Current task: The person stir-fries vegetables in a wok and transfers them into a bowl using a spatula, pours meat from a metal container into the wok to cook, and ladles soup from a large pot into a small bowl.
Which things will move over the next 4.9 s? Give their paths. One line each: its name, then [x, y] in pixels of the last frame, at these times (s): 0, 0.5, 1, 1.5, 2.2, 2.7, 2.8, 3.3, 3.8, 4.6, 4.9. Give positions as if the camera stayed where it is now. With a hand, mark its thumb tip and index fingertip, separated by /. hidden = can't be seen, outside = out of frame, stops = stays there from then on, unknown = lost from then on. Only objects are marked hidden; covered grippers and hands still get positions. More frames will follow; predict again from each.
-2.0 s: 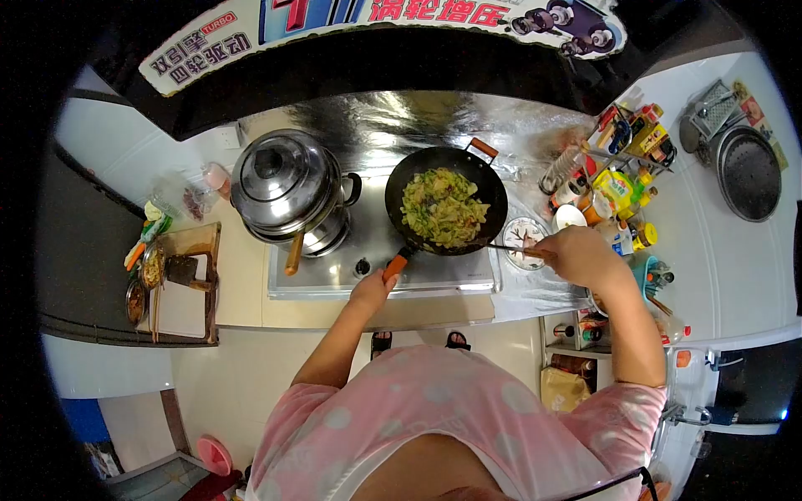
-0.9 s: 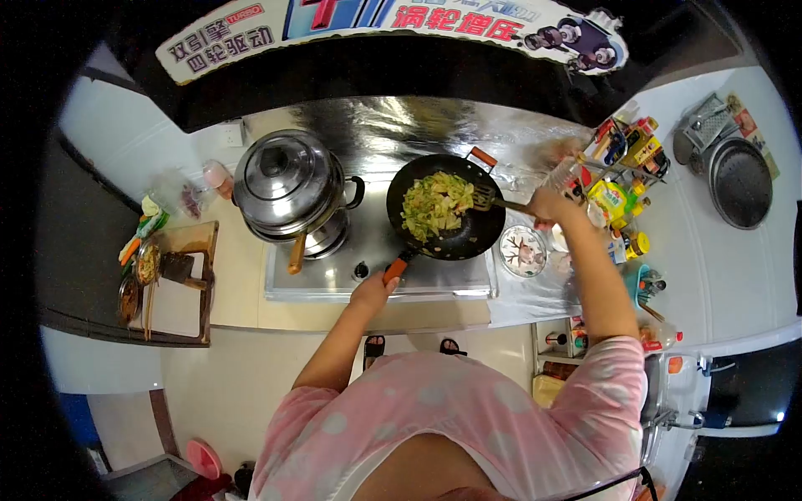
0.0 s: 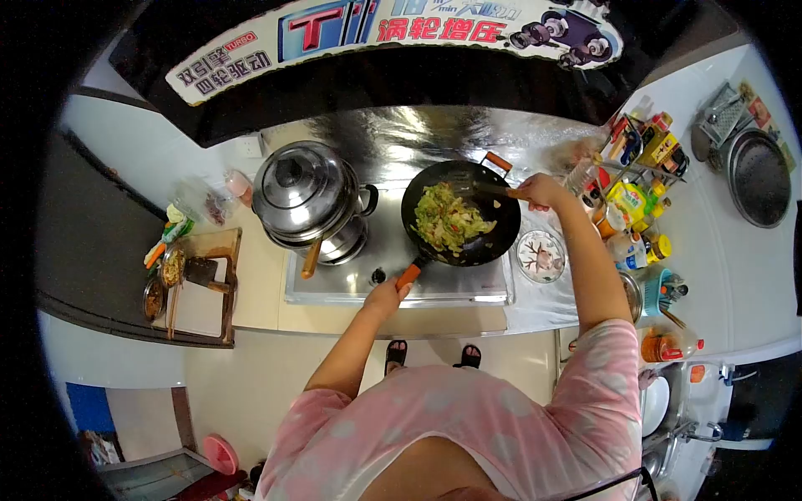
metal spatula with wooden handle: [493, 189] [492, 250] [492, 237] [492, 257] [502, 263] stops
sauce bottle with red label: [612, 250] [612, 250] [612, 250] [612, 250] [612, 250] [636, 245] [640, 245] [592, 257] [564, 240] [508, 214] [535, 200]
left hand: [410, 285]/[398, 287] [409, 284]/[396, 285] [409, 284]/[394, 287] [419, 265]/[408, 248] [539, 279]/[535, 275] [562, 275]/[559, 260] [585, 278]/[583, 250] [600, 299]/[583, 244] [573, 290]/[552, 240] [487, 301]/[475, 277] [491, 296]/[481, 272]
right hand: [516, 194]/[519, 197] [534, 271]/[511, 255] [506, 262]/[505, 250] [523, 294]/[513, 275] [629, 248]/[636, 241] [658, 242]/[658, 242] [666, 242]/[664, 242] [632, 254]/[629, 243] [564, 274]/[581, 226] [524, 242]/[531, 199] [545, 228]/[555, 191]

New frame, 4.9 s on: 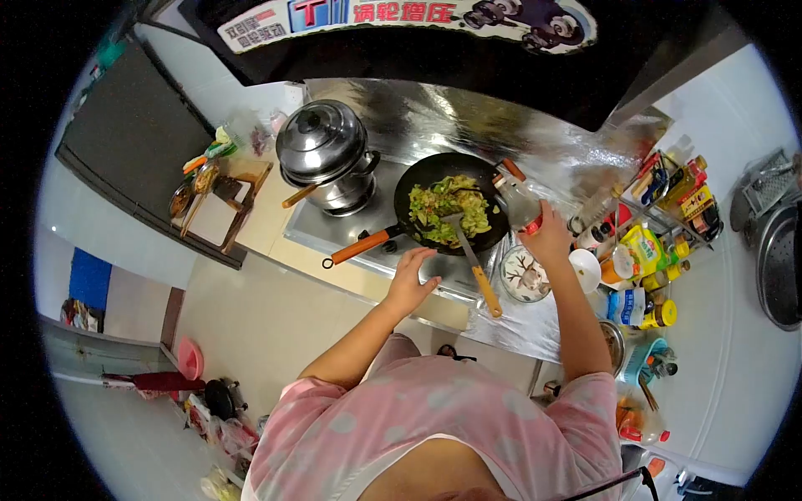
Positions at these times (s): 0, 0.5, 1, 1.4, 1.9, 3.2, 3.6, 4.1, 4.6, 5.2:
metal spatula with wooden handle: [472, 261] [472, 261] [472, 261] [472, 261] [472, 261] hidden [463, 247] [456, 258] [451, 239] [443, 228]
sauce bottle with red label: [520, 204] [582, 278] [625, 286] [617, 286] [596, 286] stops
bowl with reindeer pattern: [528, 273] [528, 273] [528, 273] [528, 273] [528, 273] [456, 242] [370, 240] [362, 245] [362, 243] [438, 235]
stir-fried green vegetables: [449, 209] [449, 209] [449, 209] [449, 209] [449, 209] [449, 209] [448, 208] [429, 204] [434, 196] [406, 179]
left hand: [437, 280]/[433, 253] [497, 283]/[505, 259] [519, 293]/[531, 274] [507, 288]/[517, 268] [508, 288]/[518, 269] [415, 226]/[436, 233] [320, 226]/[344, 228] [307, 229]/[331, 233] [303, 227]/[330, 230] [364, 198]/[379, 214]
right hand: [522, 236]/[544, 201] [567, 290]/[594, 275] [612, 287]/[638, 292] [604, 281]/[628, 294] [582, 294]/[604, 300] [479, 267]/[484, 266] [472, 296]/[477, 272] [471, 292]/[468, 271] [455, 277]/[457, 255] [450, 234]/[439, 235]

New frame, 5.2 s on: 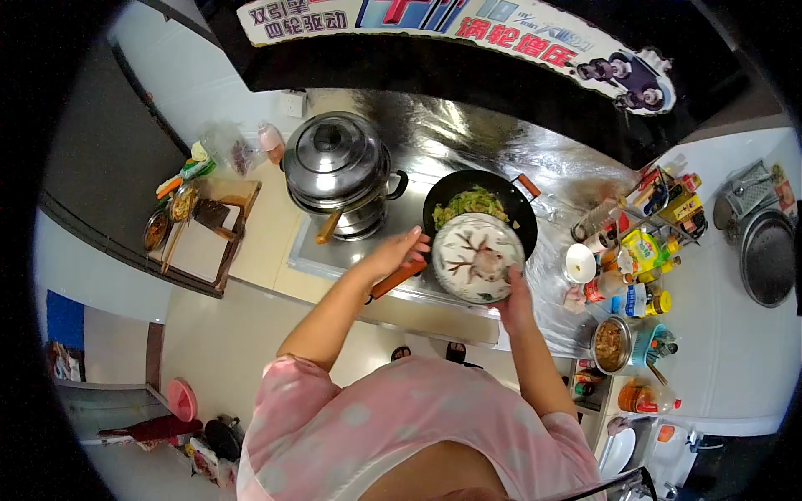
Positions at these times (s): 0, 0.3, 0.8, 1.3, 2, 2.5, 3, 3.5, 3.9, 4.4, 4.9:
metal spatula with wooden handle: [491, 254] [489, 249] [486, 240] [499, 245] [515, 251] [542, 227] [535, 241] [519, 201] [515, 252] [505, 267] [520, 245]
bowl with reindeer pattern: [477, 258] [510, 264] [520, 277] [490, 263] [401, 269] [410, 279] [407, 276] [407, 281] [406, 278] [408, 276] [404, 282]
stir-fried green vegetables: [470, 207] [470, 207] [470, 207] [470, 207] [480, 220] [478, 220] [487, 223] [483, 223] [494, 234] [490, 234] [481, 228]
left hand: [417, 229]/[426, 243] [404, 255]/[399, 253] [413, 271]/[410, 267] [422, 222]/[429, 224] [357, 264]/[378, 261] [365, 275]/[385, 271] [363, 275]/[380, 269] [361, 281]/[376, 273] [359, 277]/[378, 270] stops
right hand: [517, 264]/[497, 263] [552, 274]/[532, 270] [561, 294]/[542, 291] [532, 272]/[511, 269] [536, 291]/[529, 266] [556, 237]/[569, 243] [568, 261]/[557, 247] [537, 204]/[539, 206] [554, 267]/[532, 255] [532, 293]/[517, 280] [549, 265]/[532, 254]

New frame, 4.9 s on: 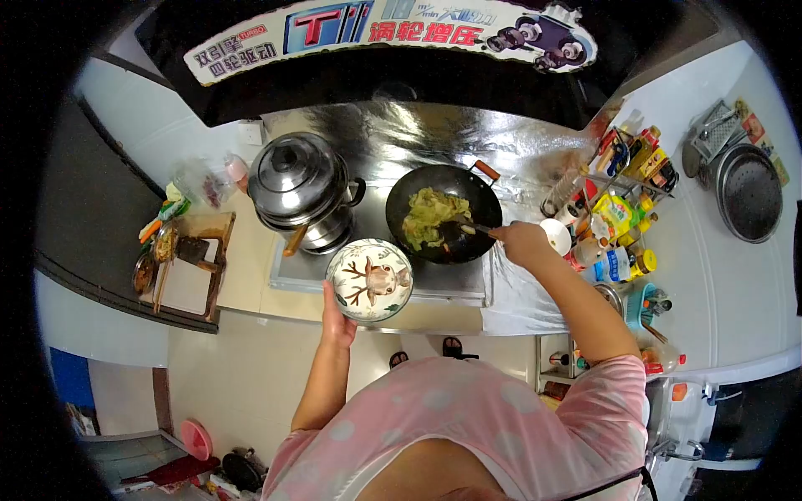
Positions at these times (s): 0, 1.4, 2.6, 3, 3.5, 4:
metal spatula with wooden handle: [477, 227] [472, 252] [461, 243] [464, 251] [485, 233] [493, 217]
bowl with reindeer pattern: [370, 281] [375, 275] [372, 276] [376, 269] [383, 249] [420, 207]
stir-fried green vegetables: [434, 217] [434, 216] [427, 212] [428, 212] [433, 202] [432, 181]
left hand: [325, 281]/[348, 274] [330, 276]/[351, 271] [326, 279]/[349, 271] [330, 272]/[353, 266] [345, 244]/[364, 242] [386, 199]/[407, 203]
right hand: [510, 241]/[491, 233] [507, 276]/[493, 261] [485, 257]/[479, 257] [488, 270]/[484, 268] [514, 255]/[508, 254] [536, 239]/[531, 237]

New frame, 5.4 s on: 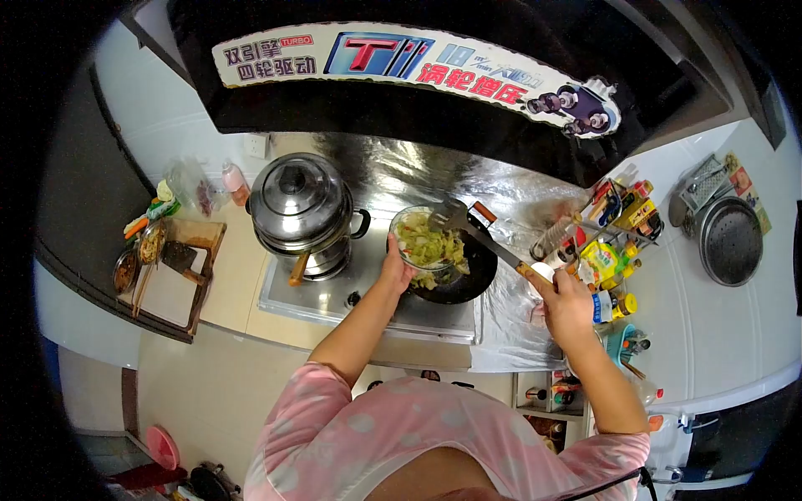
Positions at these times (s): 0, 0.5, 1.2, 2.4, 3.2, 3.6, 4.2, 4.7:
metal spatula with wooden handle: [499, 250] [520, 260] [515, 284] [513, 267] [514, 271] [503, 266] [478, 261] [491, 278]
bowl with reindeer pattern: [425, 238] [411, 242] [414, 238] [420, 245] [396, 260] [383, 283] [373, 287] [374, 286]
stir-fried green vegetables: [427, 240] [416, 243] [414, 240] [422, 245] [397, 261] [384, 283] [374, 287] [375, 286]
left hand: [391, 233]/[412, 235] [377, 240]/[398, 238] [382, 241]/[400, 236] [382, 246]/[404, 240] [357, 263]/[379, 255] [342, 290]/[363, 282] [333, 298]/[353, 289] [335, 297]/[354, 286]
right hand: [552, 295]/[534, 273] [553, 294]/[549, 288] [559, 318]/[552, 310] [544, 307]/[544, 294] [539, 283]/[533, 280] [523, 261]/[533, 259] [506, 283]/[492, 270] [514, 284]/[517, 285]

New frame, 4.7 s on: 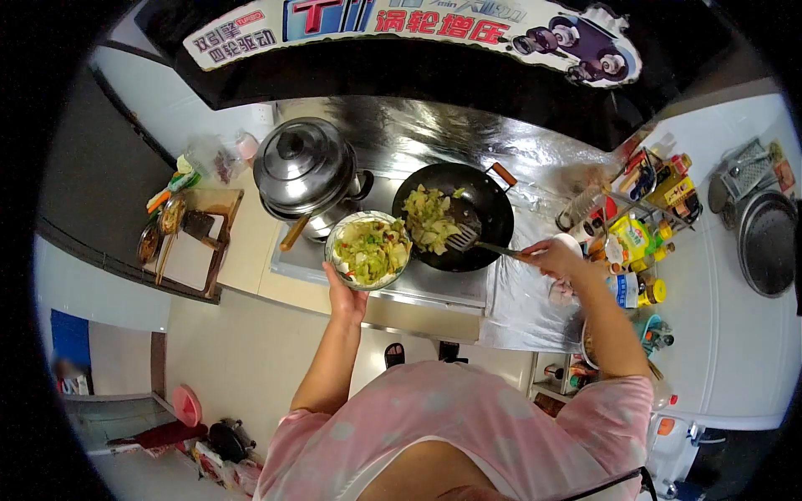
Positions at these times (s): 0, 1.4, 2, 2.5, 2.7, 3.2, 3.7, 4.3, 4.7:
metal spatula with wooden handle: [496, 248] [505, 235] [488, 213] [478, 199] [492, 197] [509, 208] [507, 250] [465, 242] [478, 241]
bowl with reindeer pattern: [368, 250] [420, 213] [441, 215] [428, 205] [426, 206] [431, 212] [377, 236] [369, 244] [379, 241]
stir-fried green vegetables: [370, 250] [426, 203] [433, 212] [429, 204] [427, 206] [433, 212] [378, 235] [370, 243] [380, 239]
left hand: [326, 262]/[350, 250] [383, 210]/[406, 210] [404, 208]/[427, 209] [390, 204]/[413, 204] [389, 202]/[416, 202] [390, 207]/[416, 207] [331, 241]/[360, 233] [324, 254]/[350, 246] [334, 246]/[358, 240]
right hand: [521, 257]/[526, 259] [545, 270]/[538, 253] [539, 237]/[534, 218] [544, 235]/[522, 211] [550, 243]/[524, 216] [555, 252]/[546, 229] [537, 248]/[546, 246] [479, 268]/[484, 259] [496, 273]/[499, 261]

